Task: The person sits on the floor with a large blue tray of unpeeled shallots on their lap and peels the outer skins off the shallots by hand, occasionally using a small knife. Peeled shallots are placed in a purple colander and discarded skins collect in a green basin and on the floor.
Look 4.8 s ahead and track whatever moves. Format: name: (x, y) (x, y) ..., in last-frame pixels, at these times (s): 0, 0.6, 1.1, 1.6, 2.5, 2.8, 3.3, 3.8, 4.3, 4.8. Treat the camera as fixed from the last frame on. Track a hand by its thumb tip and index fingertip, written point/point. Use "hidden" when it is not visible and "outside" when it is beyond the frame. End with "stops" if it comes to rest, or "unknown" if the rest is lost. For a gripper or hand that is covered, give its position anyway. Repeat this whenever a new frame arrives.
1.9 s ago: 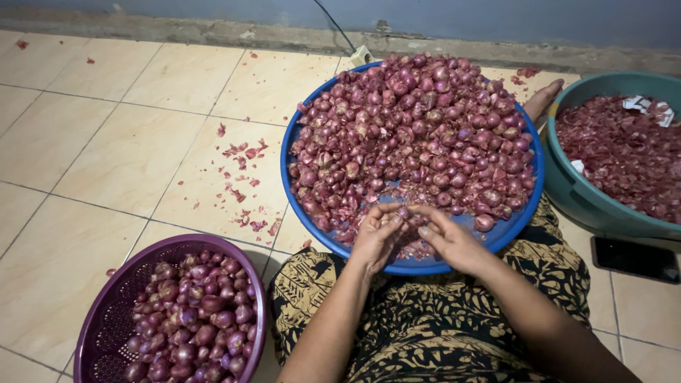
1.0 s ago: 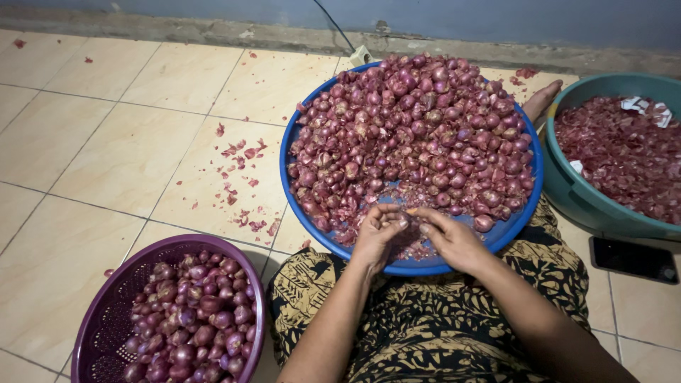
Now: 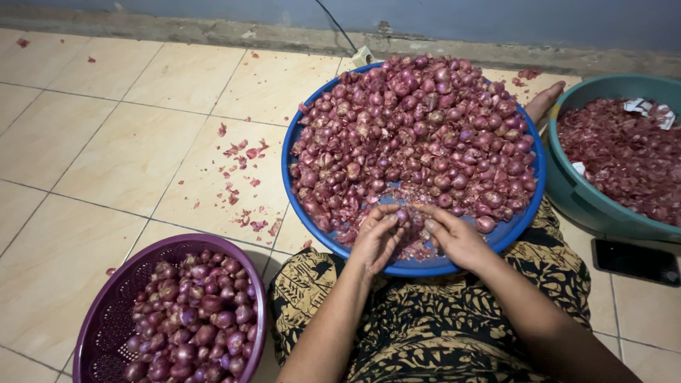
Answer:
small reddish shallot: hidden hidden hidden hidden hidden hidden (445, 200) (445, 202) (431, 217) (414, 222)
left hand: (394, 217)/(395, 208) (397, 218)/(395, 209) (399, 219)/(395, 209) (402, 224)/(400, 208) (402, 220)/(400, 211) (396, 216)/(393, 214) (404, 224)/(398, 221) (394, 220)/(394, 220) (416, 225)/(418, 220) (412, 225)/(412, 218)
right hand: (425, 225)/(415, 205) (423, 236)/(415, 212) (423, 231)/(416, 210) (427, 232)/(420, 209) (429, 219)/(421, 207) (421, 229)/(414, 211) (419, 227)/(416, 217) (447, 201)/(460, 196) (437, 229)/(440, 213) (426, 218)/(426, 202)

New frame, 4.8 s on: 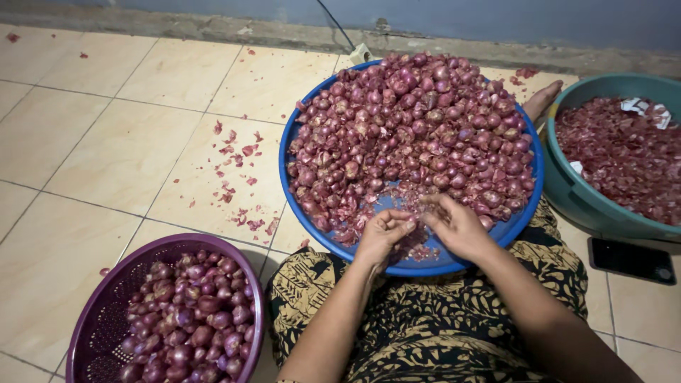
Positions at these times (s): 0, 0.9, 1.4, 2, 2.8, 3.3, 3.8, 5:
small knife with green handle: (431, 207) (416, 219) (428, 206) (410, 215) hidden hidden (435, 205) (428, 221)
round pink shallot: (485, 221) (485, 221) (485, 221) (485, 221) (468, 222) (458, 222) (413, 216) (409, 220)
left hand: (410, 224)/(410, 217) (406, 223)/(400, 220) (401, 216)/(401, 209) (390, 214)/(390, 211) (395, 220)/(394, 217) (413, 221)/(416, 221) (409, 222)/(409, 208) (412, 227)/(407, 211)
right hand: (424, 217)/(424, 201) (420, 225)/(418, 208) (429, 213)/(422, 198) (414, 223)/(413, 207) (432, 207)/(437, 202) (454, 229)/(462, 212) (433, 215)/(433, 196) (431, 230)/(421, 216)

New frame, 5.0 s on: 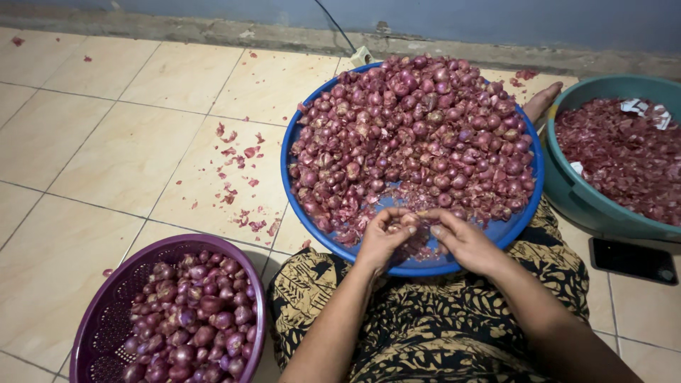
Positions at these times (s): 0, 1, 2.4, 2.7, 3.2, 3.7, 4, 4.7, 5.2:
small knife with green handle: (429, 221) (429, 216) (412, 221) (414, 221) (419, 219) (423, 218) (427, 215) (431, 195) (414, 220)
round pink shallot: (410, 220) (413, 220) (403, 219) (403, 223) (408, 226) (408, 224) (411, 224) (390, 222) (286, 256)
left hand: (413, 228)/(408, 212) (411, 229)/(406, 209) (403, 223)/(397, 213) (406, 225)/(397, 217) (411, 232)/(400, 221) (403, 222)/(405, 216) (407, 228)/(405, 219) (391, 213)/(391, 208) (297, 250)/(289, 248)
right hand: (432, 231)/(422, 217) (431, 221)/(420, 209) (420, 231)/(418, 210) (422, 230)/(420, 212) (420, 225)/(419, 225) (430, 227)/(423, 212) (429, 220)/(426, 214) (418, 199)/(409, 187) (403, 222)/(398, 213)

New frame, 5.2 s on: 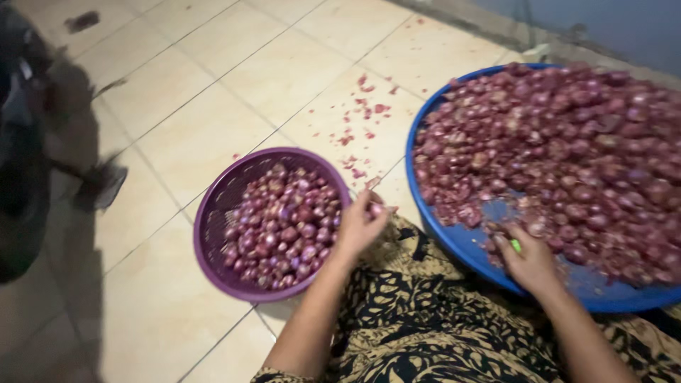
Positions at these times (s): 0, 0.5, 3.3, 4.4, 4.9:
small knife with green handle: (512, 242) (501, 234) (481, 201) (528, 206) (506, 204)
glossy violet shallot: hidden hidden hidden (489, 165) (477, 210)
left hand: (385, 210)/(379, 206) (324, 215)/(310, 194) (406, 239)/(407, 190) (498, 166)/(501, 156) (479, 219)/(481, 202)
right hand: (499, 237)/(496, 227) (487, 232)/(484, 214) (470, 199)/(457, 186) (492, 205)/(508, 190) (487, 207)/(486, 200)

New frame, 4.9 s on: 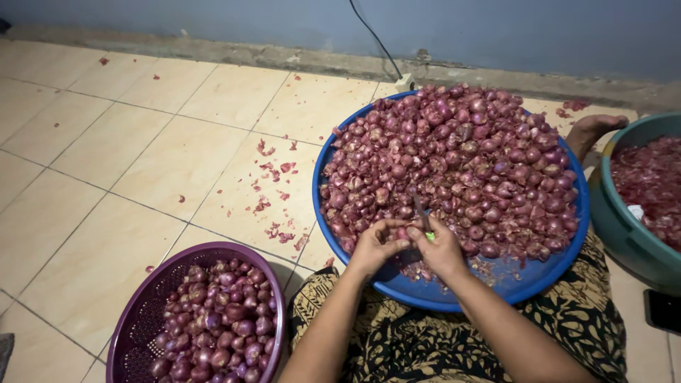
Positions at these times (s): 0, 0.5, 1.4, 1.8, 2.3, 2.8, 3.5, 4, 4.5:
small knife with green handle: (424, 219) (417, 232) (416, 223) (417, 233) (415, 231) (412, 234) stops
glossy violet shallot: (402, 233) (395, 232) (400, 231) (399, 231) (394, 229) (393, 230) (395, 231) (389, 228) (389, 227)
left hand: (407, 242)/(403, 224) (398, 232)/(392, 223) (398, 238)/(396, 224) (399, 239)/(393, 222) (392, 232)/(388, 219) (392, 235)/(387, 222) (391, 239)/(385, 225) (386, 230)/(383, 219) (386, 229)/(386, 220)
right hand: (409, 228)/(407, 221) (414, 243)/(410, 220) (421, 230)/(413, 217) (417, 236)/(408, 222) (417, 237)/(408, 222) (414, 242)/(405, 223) stops

